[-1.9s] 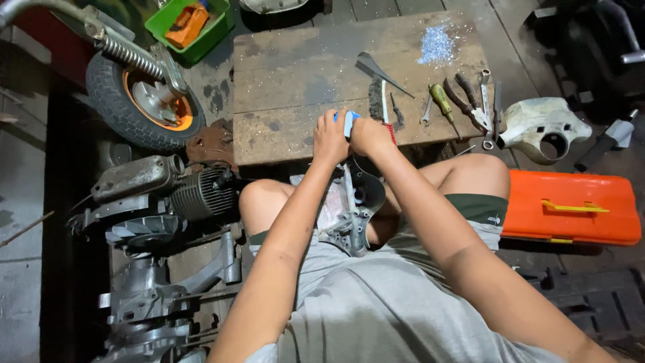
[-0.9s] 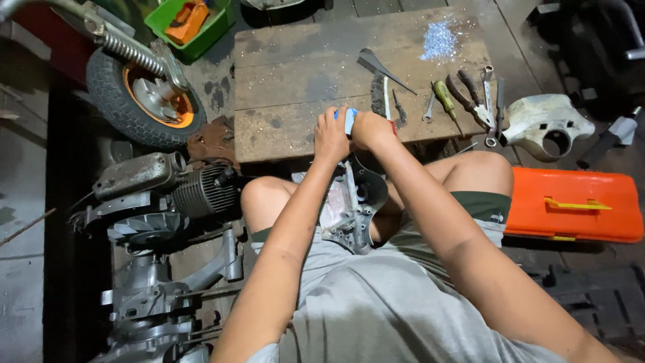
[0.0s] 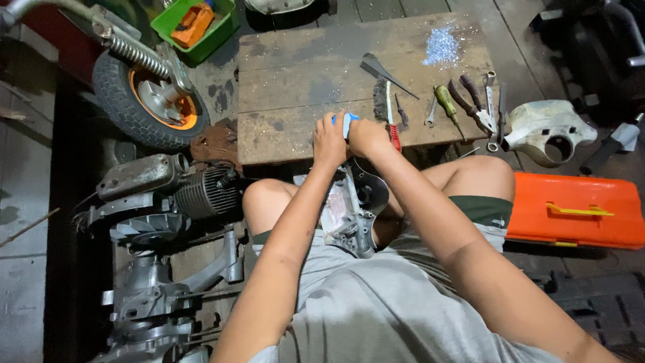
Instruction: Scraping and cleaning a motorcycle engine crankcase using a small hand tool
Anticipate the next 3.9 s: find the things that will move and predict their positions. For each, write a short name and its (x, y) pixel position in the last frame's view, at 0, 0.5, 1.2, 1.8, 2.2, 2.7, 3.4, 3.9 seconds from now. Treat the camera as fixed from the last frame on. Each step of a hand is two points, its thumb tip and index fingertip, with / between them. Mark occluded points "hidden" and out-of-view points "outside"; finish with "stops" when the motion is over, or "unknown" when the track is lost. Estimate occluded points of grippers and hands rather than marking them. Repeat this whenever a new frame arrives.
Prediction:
right hand: (354, 135)/(358, 134) (353, 131)/(356, 133) (353, 132)/(356, 131) (346, 147)/(355, 137) (342, 146)/(353, 133) (343, 146)/(352, 136) (344, 151)/(356, 139) (348, 147)/(356, 139)

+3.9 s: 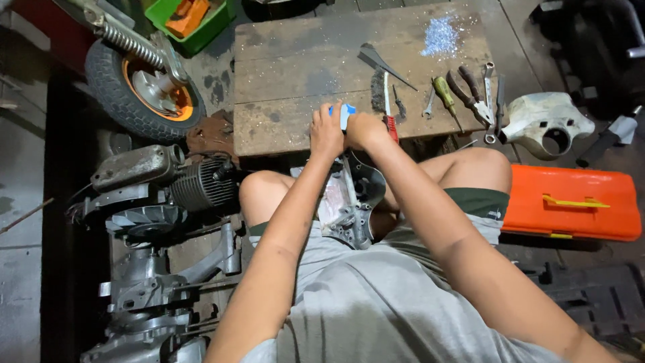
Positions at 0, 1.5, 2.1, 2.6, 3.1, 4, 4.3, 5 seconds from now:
black-handled scraper: hidden (365, 127) (374, 126) (360, 131) (350, 136) (348, 139) (342, 139) (337, 141)
left hand: (337, 131)/(340, 103) (354, 136)/(338, 102) (352, 138)/(337, 103) (345, 133)/(337, 104) (342, 129)/(335, 103) (341, 127)/(334, 101) (337, 126)/(334, 103) (336, 124)/(335, 103)
right hand: (345, 138)/(353, 130) (386, 108)/(363, 108) (355, 108)/(353, 112) (344, 120)/(349, 118) (343, 123)/(344, 112) (341, 123)/(344, 120) stops

